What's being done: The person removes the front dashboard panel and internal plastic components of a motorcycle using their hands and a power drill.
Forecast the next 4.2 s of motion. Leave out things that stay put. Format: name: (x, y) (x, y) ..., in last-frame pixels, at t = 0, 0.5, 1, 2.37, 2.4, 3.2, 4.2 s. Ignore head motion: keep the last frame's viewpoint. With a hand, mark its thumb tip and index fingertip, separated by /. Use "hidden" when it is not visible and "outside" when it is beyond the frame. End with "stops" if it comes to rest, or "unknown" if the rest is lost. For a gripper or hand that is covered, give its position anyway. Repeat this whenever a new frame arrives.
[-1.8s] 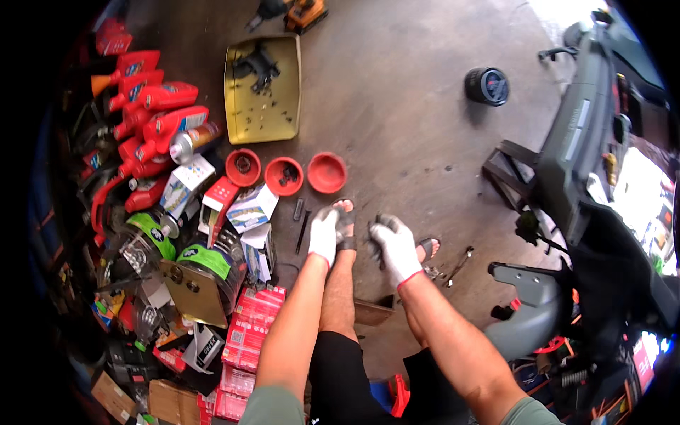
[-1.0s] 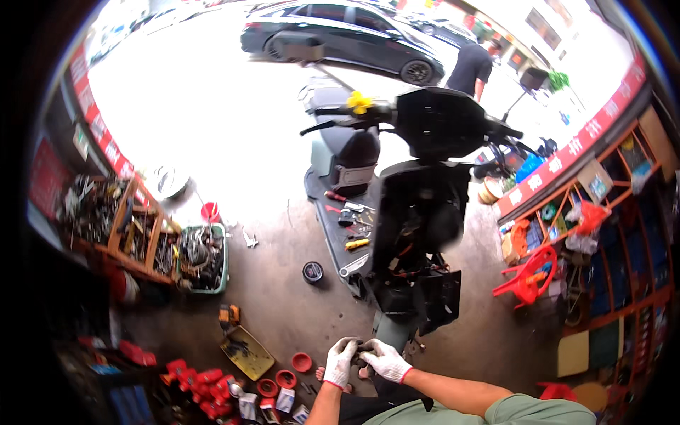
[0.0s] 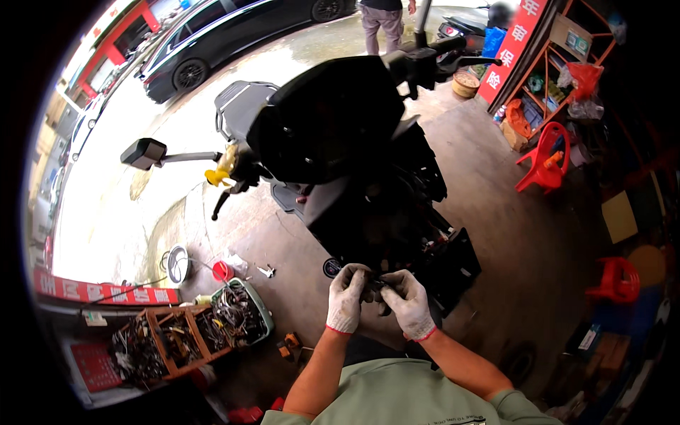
black scooter handlebar assembly with dashboard and mirrors: (327, 125) (327, 125) (318, 111) (306, 108) (306, 109) (328, 124) (353, 125)
small dark metal bolt: (376, 284) (359, 249) (376, 213) (366, 263) (368, 266) (393, 241) (409, 294)
left hand: (362, 270)/(370, 272) (235, 217)/(238, 209) (224, 172)/(219, 158) (226, 159)/(230, 146) (226, 160)/(229, 145) (215, 191)/(211, 182) (217, 208)/(214, 188)
right hand: (384, 290)/(384, 282) (360, 256)/(365, 251) (366, 219)/(374, 214) (358, 264)/(368, 258) (362, 267)/(372, 262) (389, 244)/(394, 238) (412, 300)/(415, 293)

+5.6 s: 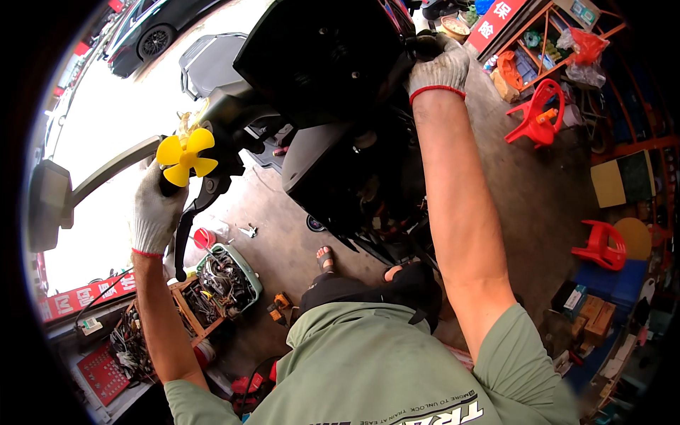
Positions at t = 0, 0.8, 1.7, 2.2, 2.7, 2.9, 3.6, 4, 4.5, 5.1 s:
black scooter handlebar assembly with dashboard and mirrors: (319, 69) (314, 65) (314, 59) (333, 47) (332, 46) (333, 44) (338, 41) (337, 45) stops
small dark metal bolt: hidden hidden hidden hidden (391, 155) (372, 149) (368, 137) hidden hidden hidden
left hand: (183, 180)/(176, 161) (174, 186)/(169, 174) (175, 195)/(169, 181) (182, 211)/(172, 178) (185, 214)/(174, 183) (187, 215)/(173, 189) (193, 219)/(174, 195) (185, 224)/(177, 186) (193, 220)/(173, 197) (193, 224)/(176, 195)
right hand: (438, 36)/(430, 30) (435, 26)/(429, 25) (428, 19)/(423, 16) (431, 19)/(423, 16) (392, 160)/(394, 155) (370, 153)/(374, 148) (367, 139)/(371, 133) (369, 140)/(372, 133) (367, 136)/(372, 132) (360, 133)/(366, 129)

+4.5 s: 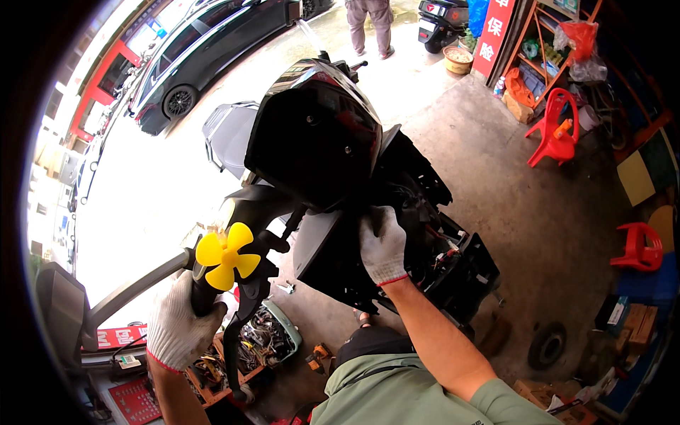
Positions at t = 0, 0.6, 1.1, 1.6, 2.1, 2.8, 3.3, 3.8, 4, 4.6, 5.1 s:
black scooter handlebar assembly with dashboard and mirrors: (313, 147) (312, 146) (312, 146) (310, 148) (309, 143) (312, 141) (314, 145) (311, 160) (314, 150) stops
left hand: (220, 307)/(203, 290) (220, 310)/(205, 289) (220, 311)/(206, 285) (220, 307)/(211, 283) (215, 312)/(209, 280) (225, 318)/(211, 288) (224, 315)/(206, 301) (224, 314)/(205, 296) (217, 322)/(206, 290) (217, 320)/(207, 287) (222, 318)/(209, 290)
right hand: (366, 217)/(370, 211) (361, 212)/(365, 207) (358, 214)/(363, 208) (357, 213)/(360, 206) (356, 213)/(362, 208) (356, 211)/(361, 204) (357, 211)/(361, 203) (363, 209)/(361, 200) (363, 206)/(363, 195) (363, 207)/(365, 196) (361, 211)/(367, 204)

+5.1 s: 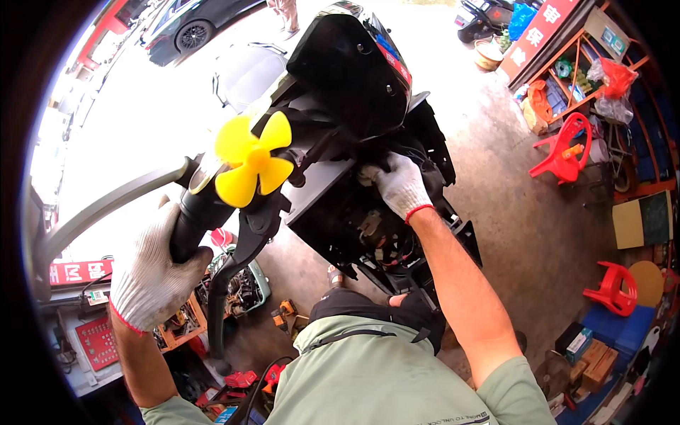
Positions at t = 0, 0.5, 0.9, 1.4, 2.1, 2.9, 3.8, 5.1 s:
black scooter handlebar assembly with dashboard and mirrors: (342, 87) (347, 86) (337, 92) (346, 92) (342, 101) (341, 95) (346, 94) (348, 89)
left hand: (199, 257)/(189, 222) (197, 261)/(194, 216) (197, 256)/(189, 225) (213, 255)/(191, 225) (210, 254)/(193, 222) (208, 254)/(187, 223) (215, 262)/(196, 222) (334, 279)/(339, 268)
right hand: (366, 169)/(372, 164) (369, 171)/(373, 168) (366, 167)/(370, 173) (369, 164)/(377, 160) (361, 165)/(378, 154) (363, 166)/(373, 153) (362, 163)/(375, 152) (413, 269)/(410, 262)

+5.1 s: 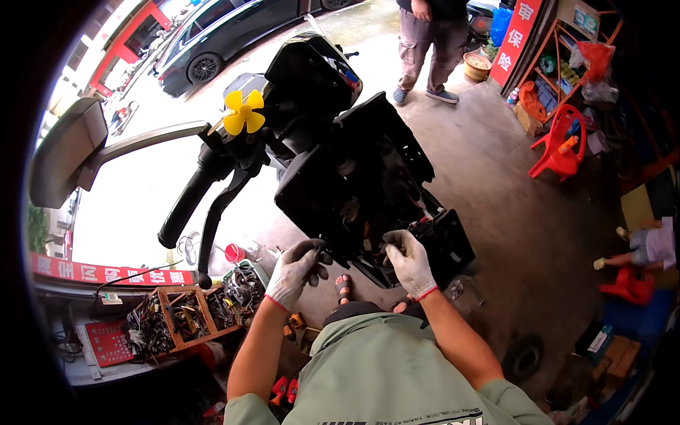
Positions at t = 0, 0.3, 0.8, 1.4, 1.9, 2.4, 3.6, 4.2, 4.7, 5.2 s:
small dark metal bolt: (387, 244) (394, 255) (409, 266) hidden hidden hidden hidden hidden hidden hidden
left hand: (315, 251)/(322, 245) (317, 212)/(317, 208) (324, 157)/(313, 153) (327, 161)/(318, 160) (326, 164)/(320, 162) (323, 160)/(319, 160) (335, 156)/(328, 155) (344, 154)/(339, 145) (343, 151)/(338, 142) (349, 153)/(345, 146)
right hand: (389, 246)/(387, 239) (397, 258)/(394, 251) (411, 264)/(408, 256) (370, 147)/(365, 141) (364, 147)/(363, 135) (354, 150)/(355, 138) (340, 156)/(353, 145) (346, 157)/(356, 146) (352, 155)/(361, 144) (353, 156)/(365, 154)

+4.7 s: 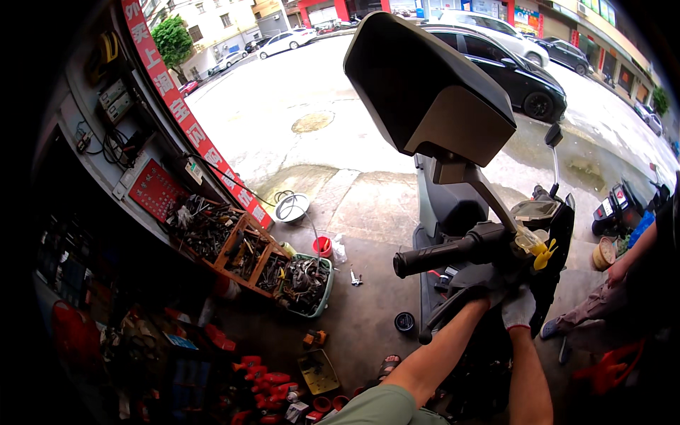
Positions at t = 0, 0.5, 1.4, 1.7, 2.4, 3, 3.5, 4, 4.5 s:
left hand: (506, 279)/(506, 268) (505, 282)/(505, 272) (506, 289)/(501, 275) (510, 290)/(507, 279) (506, 294)/(499, 282) (508, 293)/(500, 280) unknown
right hand: (510, 287)/(519, 283) (510, 289)/(516, 293) (517, 284)/(518, 275) (515, 280)/(510, 280) stops

